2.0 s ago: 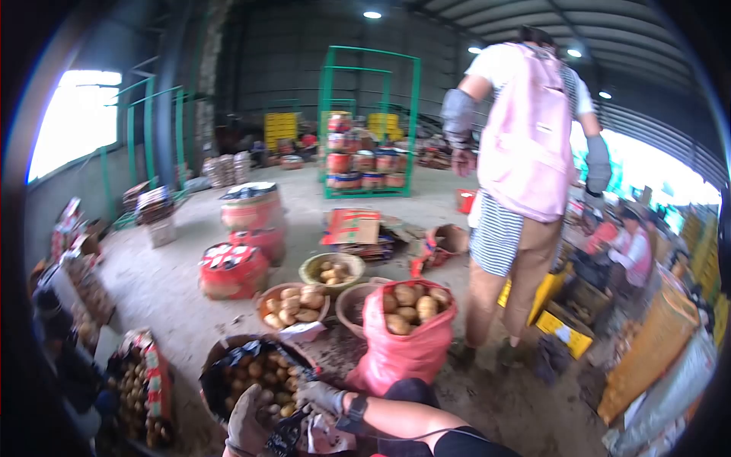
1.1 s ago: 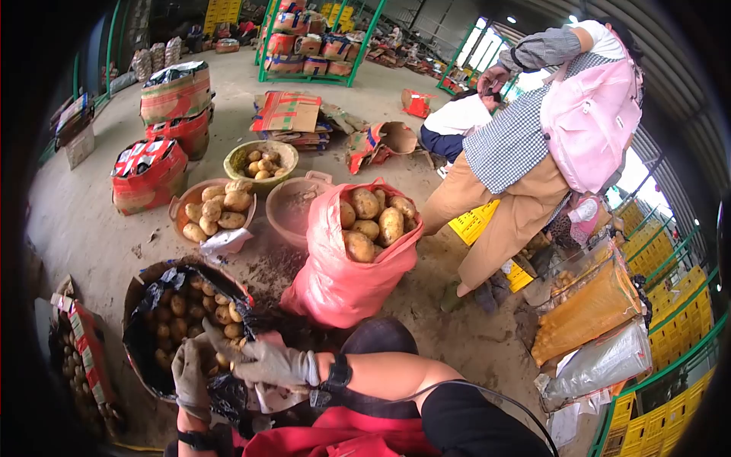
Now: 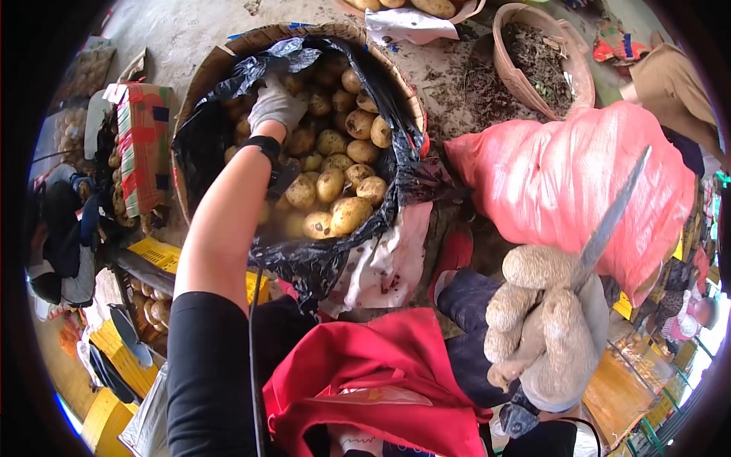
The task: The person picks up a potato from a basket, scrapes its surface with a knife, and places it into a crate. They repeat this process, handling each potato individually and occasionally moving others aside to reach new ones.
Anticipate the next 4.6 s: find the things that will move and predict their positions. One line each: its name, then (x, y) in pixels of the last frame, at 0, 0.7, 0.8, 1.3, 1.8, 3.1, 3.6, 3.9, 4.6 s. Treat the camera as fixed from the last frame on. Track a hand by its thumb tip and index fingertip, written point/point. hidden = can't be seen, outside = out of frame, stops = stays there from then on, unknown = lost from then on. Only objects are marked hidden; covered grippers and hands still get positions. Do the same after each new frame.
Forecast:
knife with a wooden handle: (579, 274) (410, 326) (369, 362) (364, 351) (376, 378) (455, 375) (541, 289) (532, 227) (495, 333)
round yellow potato: hidden (284, 301) (286, 352) (297, 343) (235, 404) hidden hidden hidden hidden
left hand: (308, 94)/(274, 74) (290, 360)/(279, 226) (298, 388)/(256, 293) (323, 373)/(266, 298) (231, 418)/(208, 373) (125, 420)/(113, 401) (269, 181)/(267, 167) (309, 215)/(308, 171) (257, 198)/(256, 183)
right hand: (559, 293)/(513, 259) (390, 335)/(371, 309) (354, 359)/(339, 340) (341, 368)/(325, 318) (337, 361)/(321, 314) (452, 383)/(421, 335) (536, 300)/(513, 238) (529, 243)/(494, 194) (482, 347)/(462, 296)

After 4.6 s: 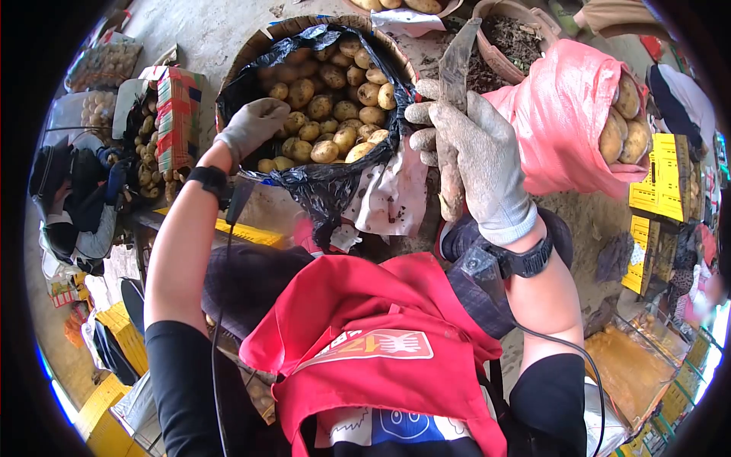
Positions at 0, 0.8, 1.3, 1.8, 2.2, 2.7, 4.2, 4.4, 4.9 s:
knife with a wooden handle: (451, 109) (473, 64) (438, 94) (412, 147) (409, 142) (415, 172) (451, 140) (469, 92) (444, 53)
oblong yellow potato: hidden hidden (349, 98) (354, 164) (357, 157) (339, 164) hidden hidden hidden
left hand: (290, 114)/(289, 111) (358, 163)/(359, 150) (344, 114)/(361, 78) (353, 206)/(341, 131) (357, 195)/(350, 128) (345, 206)/(348, 128) (158, 166)/(176, 148) (269, 94)/(271, 91) (306, 102)/(313, 89)
right hand: (440, 106)/(423, 89) (456, 77)/(444, 66) (430, 98)/(413, 90) (386, 154)/(376, 144) (392, 144)/(382, 139) (401, 136)/(384, 126) (436, 141)/(418, 125) (455, 97)/(435, 91) (434, 62)/(419, 61)

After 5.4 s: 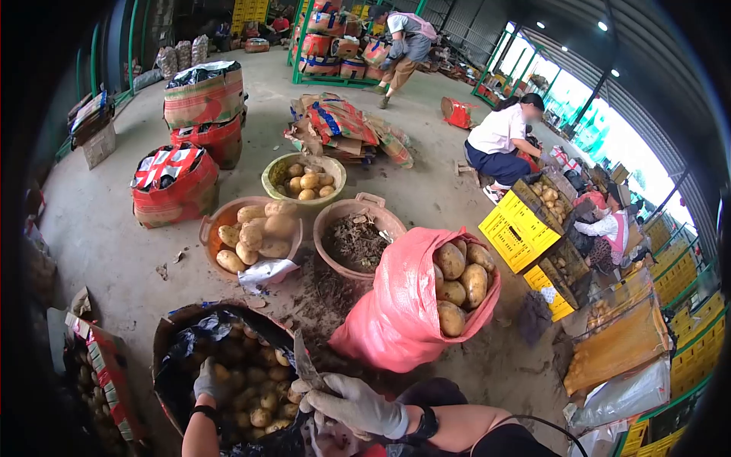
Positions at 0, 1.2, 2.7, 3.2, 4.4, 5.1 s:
knife with a wooden handle: (307, 375) (325, 435) (310, 438) (310, 440) (314, 429) (311, 447)
left hand: (233, 383)/(212, 359) outside/(282, 430) (275, 451)/(297, 434) (283, 456)/(291, 435) outside/(270, 429) outside/(273, 434)
right hand: (310, 398)/(295, 389) (323, 440)/(323, 443) (326, 452)/(334, 446) (326, 450)/(334, 447) (325, 439)/(326, 438) outside/(330, 455)

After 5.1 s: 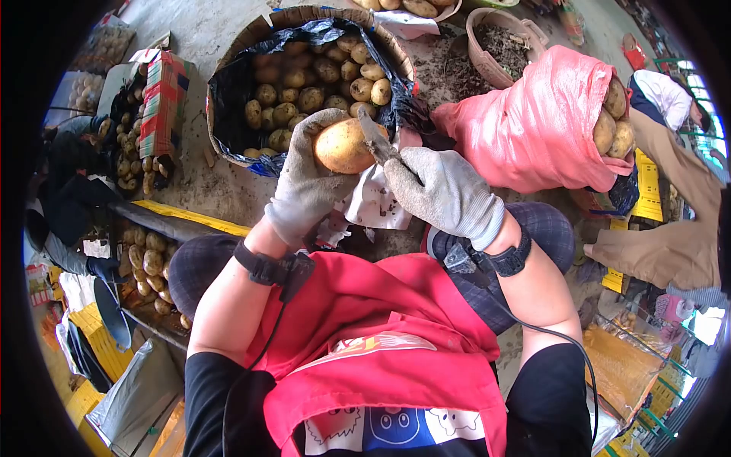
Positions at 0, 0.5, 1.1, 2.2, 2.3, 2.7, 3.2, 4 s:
knife with a wooden handle: (382, 146) (371, 167) (415, 140) (412, 205) (400, 206) (419, 213) (448, 163) (480, 71)
large yellow potato: (347, 146) (357, 142) (353, 139) (147, 250) (115, 345) outside hidden hidden
left hand: (366, 180)/(338, 112) (374, 172)/(350, 114) (371, 186)/(335, 99) (141, 295)/(149, 193) (116, 377)/(102, 300) outside (133, 377)/(122, 357) (338, 140)/(334, 114)
right hand: (387, 172)/(394, 177) (383, 177)/(398, 181) (389, 146)/(379, 116) (380, 124)/(358, 134) (364, 133)/(346, 145) (372, 158)/(365, 165) (429, 135)/(409, 134) (468, 85)/(462, 69)

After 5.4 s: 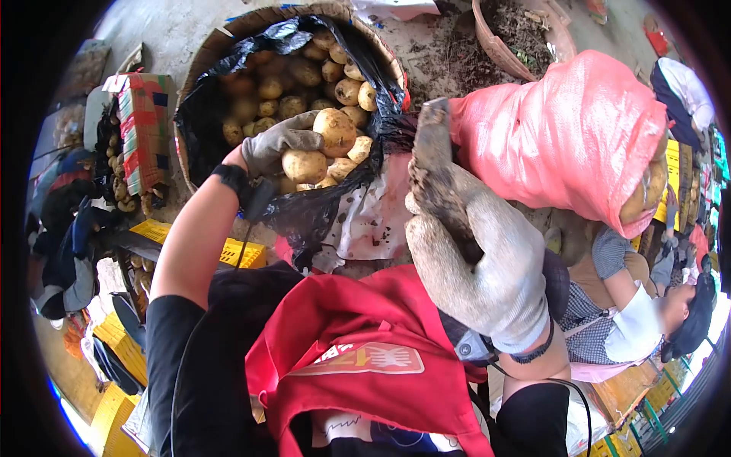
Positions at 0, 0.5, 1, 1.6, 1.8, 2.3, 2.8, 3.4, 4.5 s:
knife with a wooden handle: (436, 183) hidden hidden (442, 254) (438, 255) (456, 281) (448, 250) (446, 255) (414, 240)
dirt-speckled yellow potato: (333, 131) (312, 248) (361, 309) (366, 291) (343, 291) (324, 292) (322, 251) (331, 243) (348, 259)
oval yellow potato: (304, 165) (314, 323) (351, 361) (360, 343) (354, 339) (346, 340) (340, 303) (345, 296) (354, 311)
left hand: (321, 137)/(342, 119) (310, 318)/(323, 195) (353, 368)/(357, 244) (370, 343)/(366, 226) (362, 337)/(360, 230) (350, 334)/(360, 251) (342, 288)/(348, 221) (356, 272)/(345, 198) (377, 293)/(351, 212)
right hand: (429, 223)/(431, 173) (392, 282)/(394, 278) (431, 277)/(421, 265) (432, 257)/(402, 251) (424, 256)/(395, 241) (470, 247)/(432, 236) (442, 226)/(424, 216) (441, 253)/(416, 236) (429, 263)/(427, 268)

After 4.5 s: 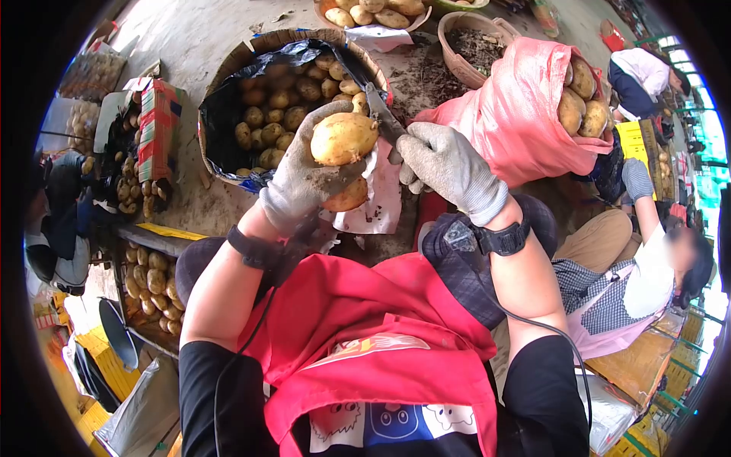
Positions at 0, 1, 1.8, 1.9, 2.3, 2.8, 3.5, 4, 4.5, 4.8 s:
knife with a wooden handle: (391, 128) (420, 165) (432, 124) (429, 122) (394, 116) (390, 122) (399, 173) (401, 128) (412, 130) (411, 127)
dirt-speckled yellow potato: (344, 138) (368, 140) (352, 120) (352, 117) (355, 131) (357, 132) (309, 91) (323, 204) (330, 198) (323, 197)
oval yellow potato: (346, 194) (358, 198) (334, 199) (335, 199) (345, 190) (346, 187) (346, 141) (346, 139) (362, 130) (347, 125)
left hand: (365, 168)/(348, 105) (377, 176)/(362, 97) (344, 159)/(350, 109) (345, 156)/(349, 108) (366, 161)/(346, 104) (366, 159)/(349, 104) (301, 107)/(311, 81) (308, 140)/(358, 147) (316, 130)/(363, 143) (322, 142)/(341, 114)
right hand: (403, 141)/(404, 160) (397, 127)/(380, 124) (414, 103)/(397, 106) (413, 103)/(397, 111) (400, 128)/(403, 147) (395, 140)/(412, 153) (369, 133)/(360, 140) (362, 161)/(359, 104) (388, 124)/(380, 112) (385, 124)/(372, 111)

